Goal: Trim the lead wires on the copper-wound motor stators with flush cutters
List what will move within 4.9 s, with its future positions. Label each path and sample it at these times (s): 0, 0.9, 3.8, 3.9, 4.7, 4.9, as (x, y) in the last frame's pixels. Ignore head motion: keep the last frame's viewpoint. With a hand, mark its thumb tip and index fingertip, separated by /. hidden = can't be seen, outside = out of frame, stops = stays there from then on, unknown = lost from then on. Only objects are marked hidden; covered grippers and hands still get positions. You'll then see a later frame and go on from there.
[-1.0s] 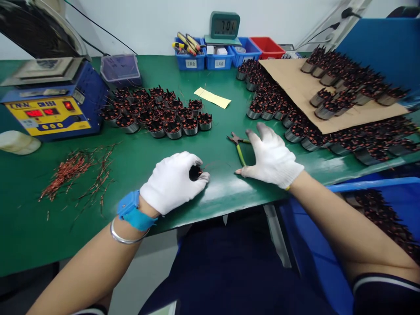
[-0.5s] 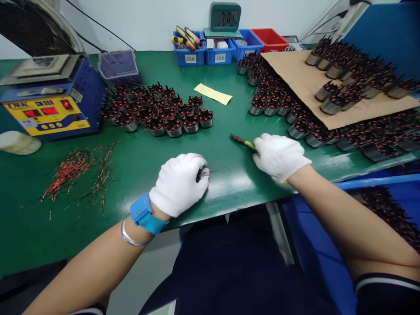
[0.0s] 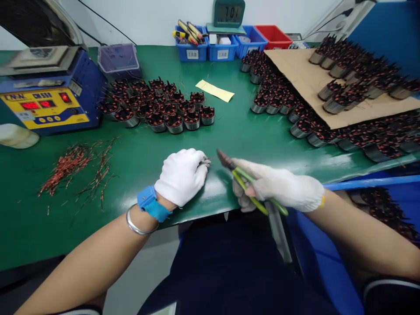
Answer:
green-handled flush cutters: (239, 173) (226, 178) (243, 162) (243, 162) (229, 169) (270, 144)
right hand: (244, 189)/(223, 159) (227, 194)/(213, 166) (142, 198)/(171, 180) (152, 178)/(170, 178) (237, 190)/(227, 165) (262, 164)/(259, 139)

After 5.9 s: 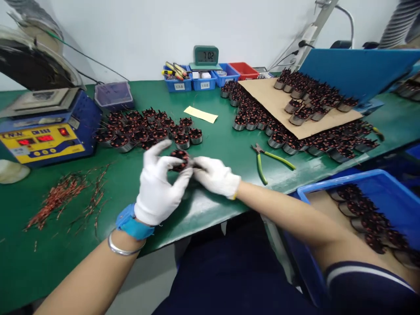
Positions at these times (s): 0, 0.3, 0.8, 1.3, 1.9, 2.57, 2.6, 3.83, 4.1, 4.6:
copper-wound motor stator: (180, 161) (205, 182) (205, 181) (203, 184) (203, 185) stops
left hand: (189, 172)/(182, 165) (212, 195)/(200, 173) (216, 187)/(201, 156) (214, 195)/(202, 158) (217, 191)/(199, 157) (219, 192)/(200, 153) (219, 192)/(200, 153) (217, 199)/(208, 161) (220, 198)/(214, 172) (217, 193)/(214, 179)

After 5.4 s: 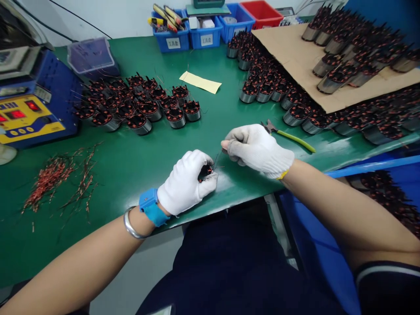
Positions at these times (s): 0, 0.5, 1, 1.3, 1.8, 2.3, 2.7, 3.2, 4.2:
left hand: (214, 176)/(211, 169) (212, 176)/(209, 171) (210, 182)/(210, 175) (209, 182)/(209, 175) (211, 182)/(207, 173) (207, 185)/(209, 175) (217, 188)/(210, 175) (211, 180)/(210, 178) (208, 184)/(210, 174)
right hand: (221, 144)/(227, 154) (217, 176)/(216, 180) (219, 179)/(224, 185) (210, 165)/(223, 173) (212, 191)/(204, 163) (220, 171)/(232, 179) (224, 171)/(238, 178) (216, 166)/(221, 170) (208, 183)/(216, 188)

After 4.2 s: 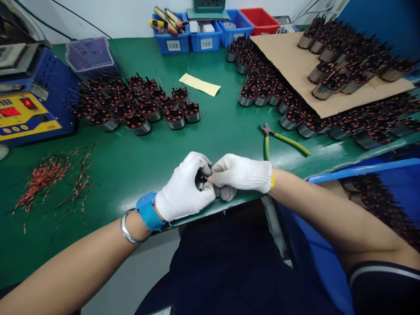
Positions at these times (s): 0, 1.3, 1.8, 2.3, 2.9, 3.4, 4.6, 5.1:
green-handled flush cutters: (271, 136) (271, 136) (271, 136) (271, 136) (271, 136) (265, 135) (249, 145) (211, 179)
copper-wound motor stator: (203, 179) (205, 184) (206, 193) (195, 186) (201, 179) (179, 169) (178, 168) (178, 164)
left hand: (207, 185)/(209, 175) (194, 158)/(210, 184) (205, 219)/(190, 202) unknown
right hand: (207, 184)/(215, 189) (221, 180)/(227, 188) (218, 183)/(224, 189) (213, 183)/(221, 190) (212, 178)/(213, 174) (252, 151)/(258, 148) (245, 161)/(234, 141) (209, 195)/(202, 183)

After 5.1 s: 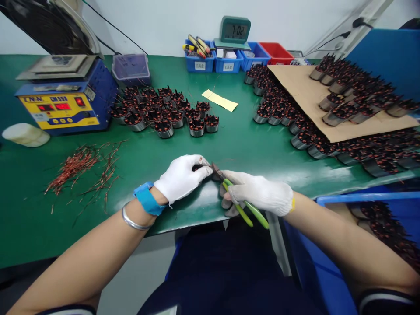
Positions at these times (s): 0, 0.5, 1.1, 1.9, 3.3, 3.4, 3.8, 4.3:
green-handled flush cutters: (228, 185) (233, 184) (235, 182) (255, 166) stops
copper-wound motor stator: (198, 168) (197, 168) (197, 168) (286, 123) hidden hidden hidden hidden
copper-wound motor stator: (164, 129) (164, 129) (164, 129) (160, 126) (206, 174) (208, 175) (212, 176) (217, 183)
left hand: (211, 169)/(210, 173) (210, 169)/(209, 173) (212, 169)/(210, 171) (172, 141)/(154, 114) (210, 183)/(209, 151) (216, 189)/(207, 153) (216, 187)/(214, 151) (218, 184)/(215, 147)
right hand: (226, 199)/(218, 187) (229, 198)/(217, 181) (230, 192)/(221, 179) (280, 129)/(287, 127) (221, 183)/(221, 153) (224, 179)/(227, 148) (226, 194)/(229, 176) (224, 194)/(232, 189)

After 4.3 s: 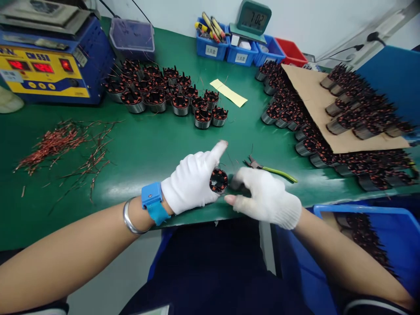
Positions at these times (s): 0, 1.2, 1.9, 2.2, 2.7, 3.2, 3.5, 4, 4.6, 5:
copper-wound motor stator: (219, 181) (221, 185) (220, 187) (217, 187) (216, 182) (215, 180) (220, 182) (222, 179) (215, 176) (215, 169)
left hand: (220, 183)/(223, 142) (223, 183)/(220, 171) (221, 197)/(230, 179) (222, 196)/(223, 179) (223, 195)/(221, 172) (220, 193)/(220, 169) (224, 192)/(227, 169) (228, 192)/(226, 165) (222, 192)/(214, 169) (224, 178)/(213, 158)
right hand: (226, 194)/(234, 189) (230, 200)/(234, 201) (224, 198)/(228, 203) (225, 204)/(229, 205) (231, 188)/(227, 190) (235, 182)/(232, 182) (232, 189)/(232, 191) (237, 180)/(232, 181) (225, 190)/(228, 181) (230, 183)/(232, 186)

